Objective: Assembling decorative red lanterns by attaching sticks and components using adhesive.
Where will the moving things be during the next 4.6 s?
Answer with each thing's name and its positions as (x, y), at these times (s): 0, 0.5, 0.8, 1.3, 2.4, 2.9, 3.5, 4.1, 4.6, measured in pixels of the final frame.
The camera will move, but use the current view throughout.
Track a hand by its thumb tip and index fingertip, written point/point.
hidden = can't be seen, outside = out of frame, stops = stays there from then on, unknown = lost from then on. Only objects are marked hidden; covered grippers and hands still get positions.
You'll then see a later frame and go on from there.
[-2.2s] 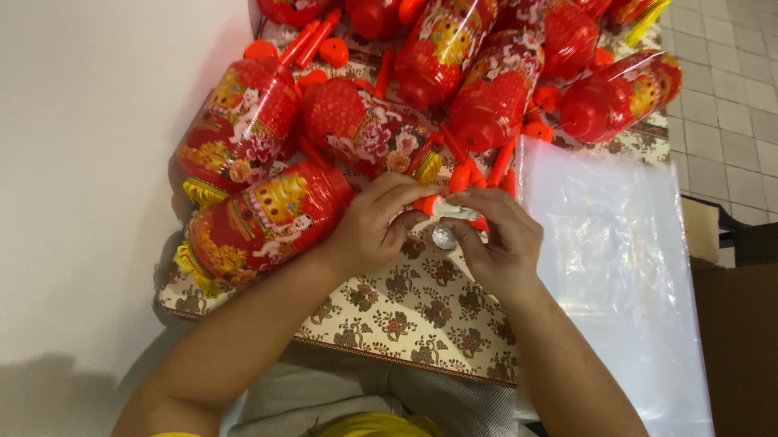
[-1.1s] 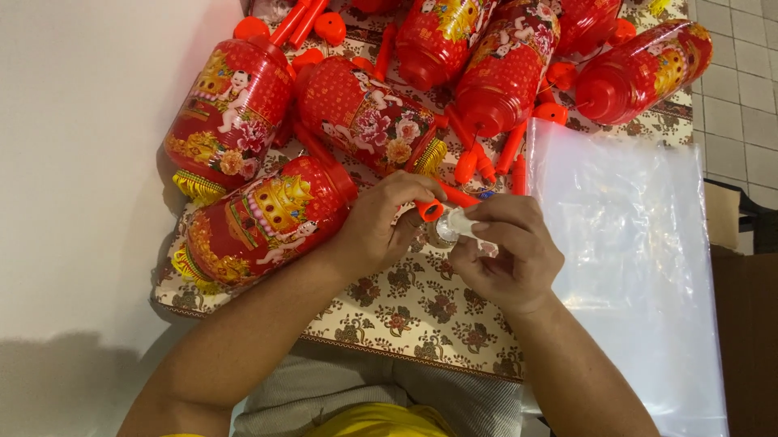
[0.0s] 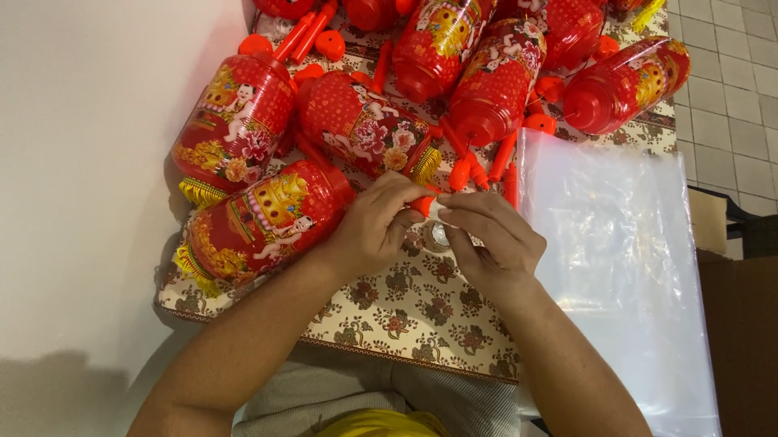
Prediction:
crumpled white tissue: (438, 210) (448, 207) (439, 203) (440, 207) (438, 209) (445, 190) (438, 193) (430, 191) (431, 195)
red plastic handle tube: hidden hidden hidden hidden hidden (432, 209) (449, 213) (442, 218) (440, 216)
left hand: (423, 212)/(432, 195) (425, 211)/(425, 192) (428, 213)/(427, 197) (424, 216)/(426, 196) (430, 214)/(429, 198) (433, 212)/(428, 192) (430, 214)/(426, 201) (435, 215)/(424, 210) (429, 214)/(422, 207)
right hand: (444, 208)/(441, 217) (456, 210)/(460, 214) (445, 208)/(443, 209) (443, 208)/(441, 206) (454, 213)/(443, 212) (437, 212)/(438, 200) (435, 210)/(434, 199) (431, 219)/(428, 196) (426, 224)/(432, 199)

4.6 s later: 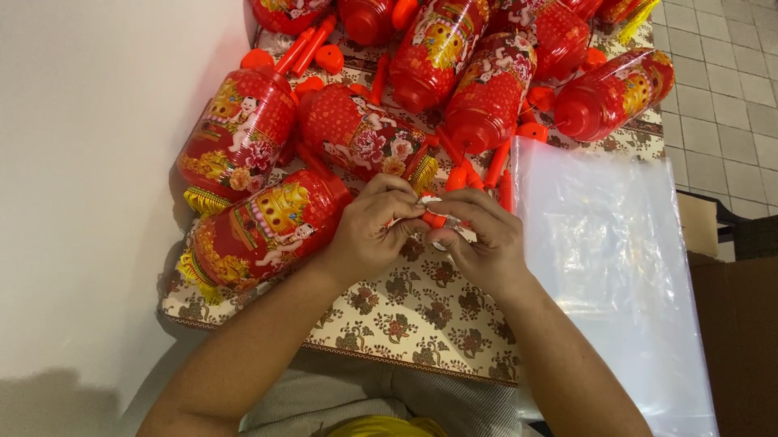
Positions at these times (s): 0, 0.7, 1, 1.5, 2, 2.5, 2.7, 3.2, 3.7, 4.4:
crumpled white tissue: (429, 202) (455, 213) (456, 214) (435, 197) (440, 197) (438, 206) (447, 195) (435, 207) (438, 202) (439, 198)
red plastic stick with socket end: hidden (427, 214) (427, 213) (398, 203) (396, 211) (394, 219) (391, 217) (391, 222) hidden hidden
red plastic handle tube: (439, 221) (443, 217) (441, 214) (446, 210) (453, 216) (465, 221) (455, 214) (452, 220) (468, 215) hidden
left hand: (428, 219)/(421, 213) (433, 220)/(433, 204) (429, 216)/(431, 204) (431, 212)/(435, 200) (430, 211)/(433, 202) (432, 216)/(432, 210) (429, 208)/(429, 204) (430, 211)/(432, 190) (437, 220)/(433, 212) (425, 217)/(443, 187)
right hand: (425, 229)/(431, 205) (431, 224)/(438, 198) (432, 222)/(439, 200) (432, 219)/(438, 197) (435, 221)/(444, 203) (439, 215)/(444, 209) (437, 216)/(445, 192) (427, 226)/(440, 189) (445, 211)/(459, 187) (448, 207)/(456, 194)

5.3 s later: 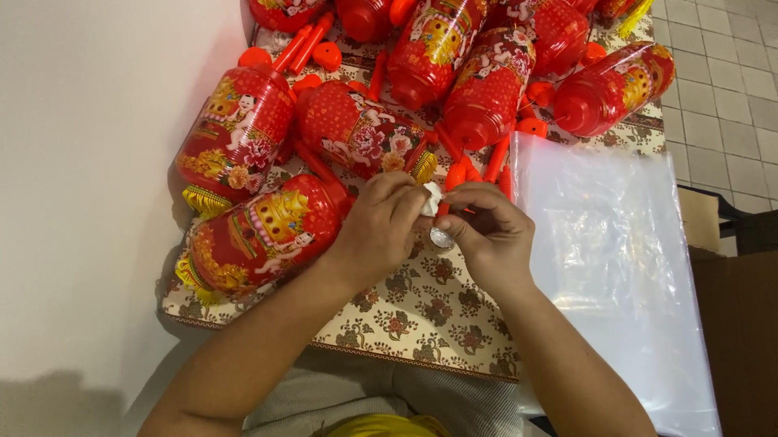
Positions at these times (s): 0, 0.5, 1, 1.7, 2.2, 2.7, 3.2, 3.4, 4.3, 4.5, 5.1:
crumpled white tissue: (432, 198) (420, 196) (423, 195) (423, 200) (421, 198) (429, 211) (428, 209) (421, 199) (414, 187) (425, 200) (427, 202)
red plastic handle tube: (445, 209) (451, 208) (446, 200) (446, 202) (453, 213) (445, 215) (445, 210) (446, 204) (452, 192) (463, 215) (438, 213)
left hand: (430, 212)/(422, 198) (422, 209)/(415, 201) (426, 210)/(425, 187) (420, 209)/(422, 195) (418, 207)/(419, 202) (429, 216)/(428, 203) (429, 216)/(428, 202) (420, 207)/(424, 191) (409, 196)/(419, 164) (426, 210)/(433, 178) (429, 215)/(439, 189)
right hand: (436, 218)/(447, 197) (442, 213)/(451, 194) (444, 205)/(449, 189) (439, 211)/(438, 194) (429, 213)/(433, 193) (453, 199)/(443, 245) (458, 200)/(441, 238) (442, 212)/(435, 210) (447, 201)/(456, 177) (436, 207)/(442, 185) (433, 211)/(433, 197)

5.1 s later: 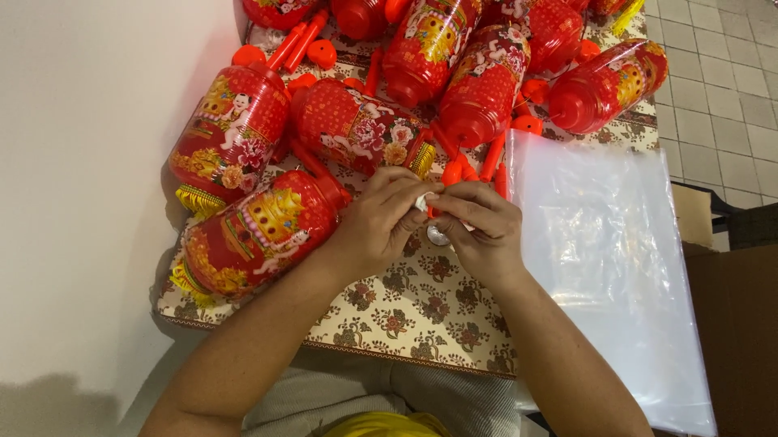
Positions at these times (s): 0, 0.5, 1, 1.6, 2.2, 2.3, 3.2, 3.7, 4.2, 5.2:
red plastic handle tube: (435, 211) (453, 214) (457, 211) (439, 201) (436, 199) (437, 200) (441, 214) (432, 206) (433, 204) (465, 213)
left hand: (426, 213)/(436, 187) (425, 213)/(430, 182) (420, 205)/(431, 188) (427, 211)/(428, 187) (426, 209)/(423, 190) (426, 210)/(423, 191) (433, 220)/(433, 199) (431, 216)/(421, 197) (426, 214)/(421, 193) (420, 208)/(415, 193)
right hand: (430, 209)/(430, 196) (437, 208)/(441, 178) (438, 205)/(442, 185) (435, 210)/(437, 187) (437, 206)/(434, 184) (435, 205)/(434, 183) (447, 196)/(431, 215) (437, 206)/(430, 193) (437, 208)/(431, 193) (435, 200)/(436, 188)

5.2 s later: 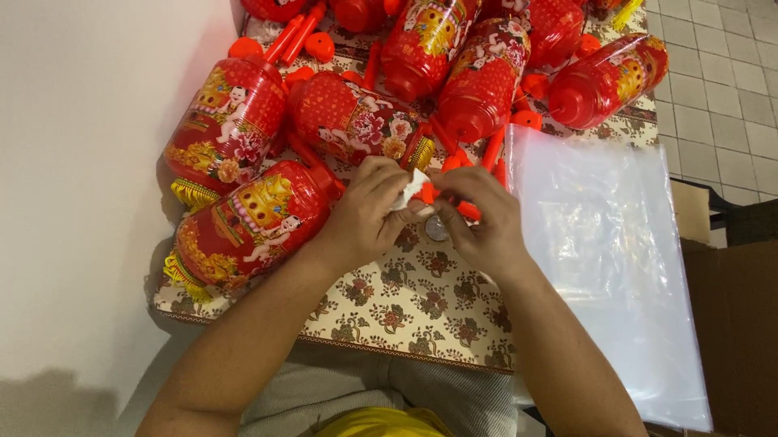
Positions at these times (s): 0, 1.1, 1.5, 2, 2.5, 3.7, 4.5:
crumpled white tissue: (410, 189) (402, 182) (404, 189) (400, 239) (394, 200) (400, 205) (398, 198)
red plastic stick with socket end: (423, 193) (418, 182) (416, 197) (421, 240) (412, 203) (420, 202) (416, 197)
red plastic handle tube: (463, 208) (473, 192) (464, 198) (472, 249) (446, 207) (452, 212) (451, 210)
left hand: (418, 203)/(413, 188) (409, 190)/(405, 173) (411, 205)/(408, 189) (409, 249)/(420, 228) (403, 206)/(410, 189) (416, 213)/(417, 194) (411, 202)/(413, 190)
right hand: (433, 194)/(434, 182) (460, 200)/(467, 180) (459, 204)/(463, 192) (461, 252)/(458, 242) (445, 208)/(440, 199) (442, 217)/(441, 203) (432, 215)/(441, 199)

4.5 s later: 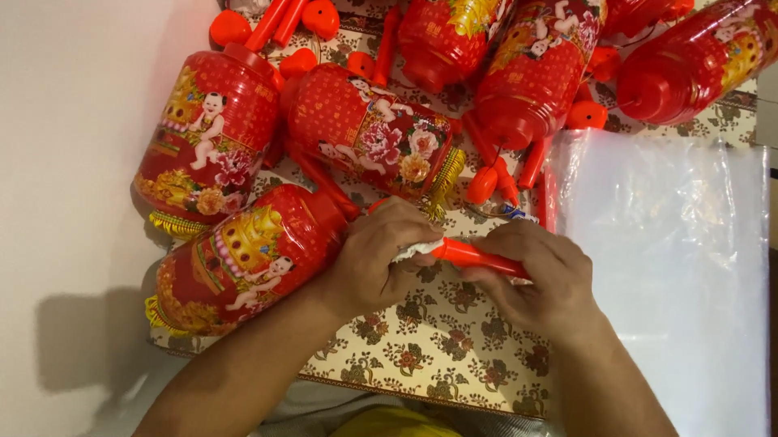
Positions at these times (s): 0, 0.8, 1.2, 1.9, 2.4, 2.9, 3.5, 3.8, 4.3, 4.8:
crumpled white tissue: (418, 250) (408, 215) (419, 234) (427, 231) (428, 231) (433, 226) (439, 223) (453, 258) (437, 223) (400, 186)
red plastic stick with socket end: (441, 249) (436, 225) (448, 237) (453, 238) (453, 237) (456, 234) (460, 229) (461, 229) (462, 227) (416, 223)
red plastic handle tube: (486, 260) (513, 241) (508, 243) (506, 246) (503, 244) (501, 244) (493, 231) (498, 253) (508, 237) (517, 232)
left hand: (436, 258)/(438, 236) (421, 214)/(435, 210) (432, 233)/(450, 217) (439, 231)/(455, 221) (439, 231)/(455, 222) (439, 222)/(454, 215) (445, 214)/(455, 222) (443, 237)/(456, 253) (452, 226)/(445, 232) (394, 188)/(418, 178)
right hand: (461, 266)/(473, 243) (468, 240)/(483, 217) (470, 251)/(487, 222) (481, 252)/(488, 225) (473, 252)/(483, 222) (471, 246)/(479, 216) (468, 241)/(466, 215) (496, 208)/(476, 256) (486, 247)/(487, 219) (510, 242)/(510, 211)

